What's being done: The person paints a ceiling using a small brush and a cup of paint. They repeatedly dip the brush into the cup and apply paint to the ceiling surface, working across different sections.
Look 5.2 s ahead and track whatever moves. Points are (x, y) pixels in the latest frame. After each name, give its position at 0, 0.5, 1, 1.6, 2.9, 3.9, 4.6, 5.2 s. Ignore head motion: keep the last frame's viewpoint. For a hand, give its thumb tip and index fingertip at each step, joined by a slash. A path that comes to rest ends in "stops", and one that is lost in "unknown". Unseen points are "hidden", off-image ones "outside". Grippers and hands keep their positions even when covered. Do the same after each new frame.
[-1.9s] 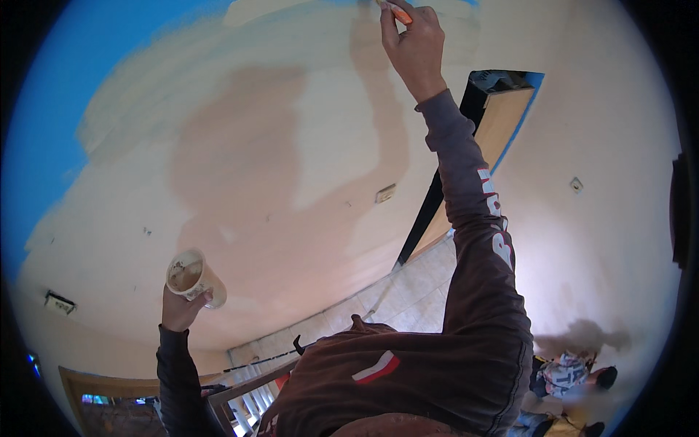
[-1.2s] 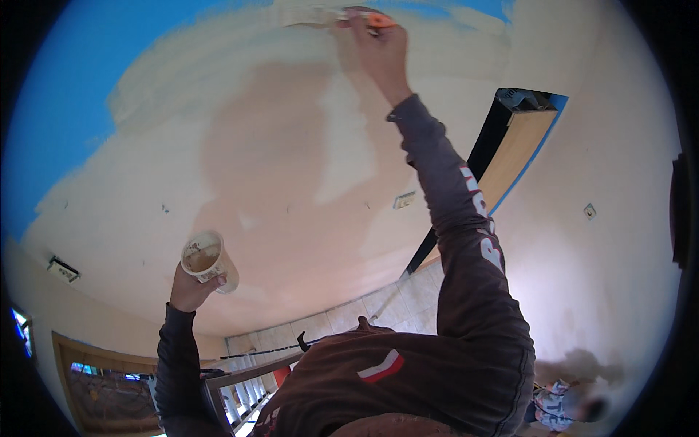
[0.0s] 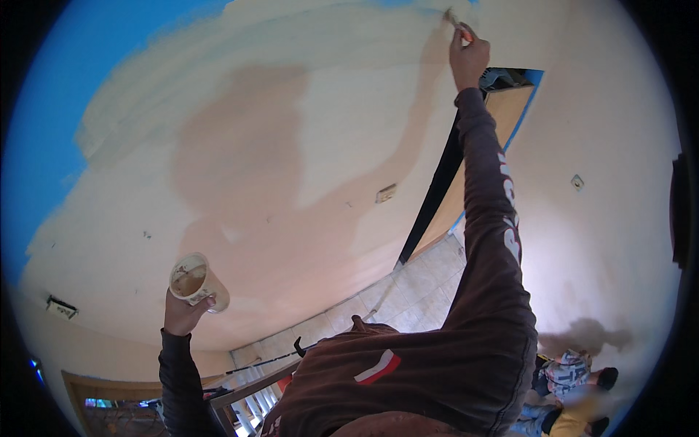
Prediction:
small paintbrush with orange handle: (459, 26) (306, 43) (320, 18) (498, 29) (486, 15) (484, 11) (495, 1) outside
right hand: (459, 30)/(463, 25) (307, 52)/(312, 36) (340, 17)/(334, 16) (508, 34)/(502, 32) (491, 16)/(492, 17) (490, 13)/(493, 14) outside outside

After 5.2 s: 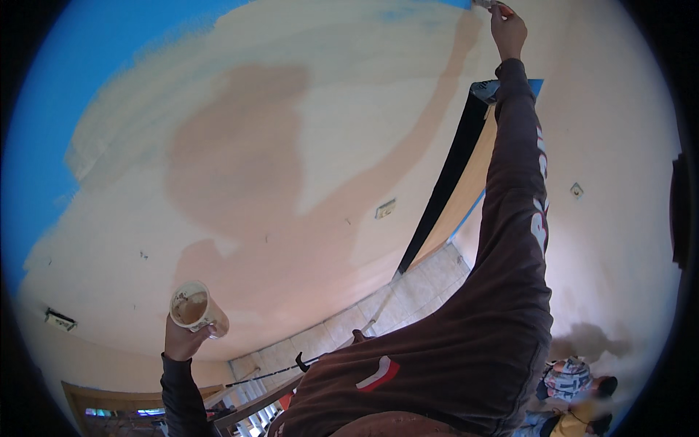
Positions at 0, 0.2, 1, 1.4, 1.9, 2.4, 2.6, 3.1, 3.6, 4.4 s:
small paintbrush with orange handle: (494, 7) (504, 8) (495, 22) (482, 19) (455, 22) (454, 41) (506, 36) (447, 20) (477, 42) (494, 52)
right hand: (497, 5)/(497, 4) (503, 7)/(502, 7) (499, 20)/(498, 21) (489, 18)/(488, 18) (469, 26)/(466, 23) (464, 45)/(464, 45) (504, 36)/(505, 36) (448, 26)/(451, 17) (479, 46)/(479, 41) (491, 57)/(495, 53)

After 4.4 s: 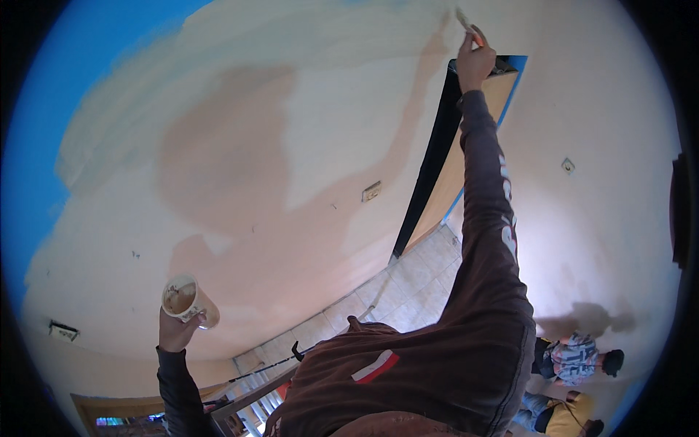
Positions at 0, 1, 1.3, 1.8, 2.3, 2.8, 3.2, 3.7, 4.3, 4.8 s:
small paintbrush with orange handle: (469, 28) (440, 22) (390, 21) (316, 80) (403, 22) (316, 37) (426, 17) (348, 38) (359, 40) (363, 22)
right hand: (466, 34)/(470, 30) (437, 28)/(442, 21) (386, 28)/(392, 17) (326, 83)/(320, 80) (400, 29)/(407, 21) (325, 44)/(327, 30) (418, 21)/(425, 13) (349, 44)/(350, 30) (362, 44)/(366, 32) (362, 24)/(365, 15)

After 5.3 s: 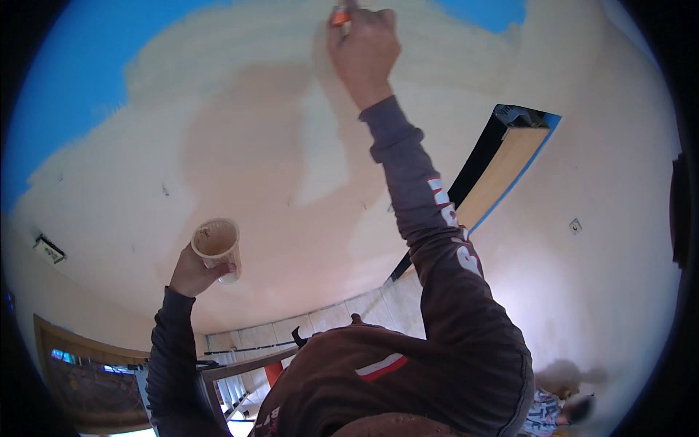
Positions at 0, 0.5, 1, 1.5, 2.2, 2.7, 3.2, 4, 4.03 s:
small paintbrush with orange handle: (341, 11) (200, 34) (451, 14) (527, 50) (266, 26) (271, 17) (489, 37) (395, 29) (382, 28)
right hand: (335, 17)/(344, 7) (210, 39)/(212, 33) (462, 17)/(454, 16) (524, 48)/(527, 50) (258, 28)/(264, 14) (283, 15)/(284, 16) (507, 42)/(500, 39) (390, 32)/(397, 20) (378, 32)/(386, 18)

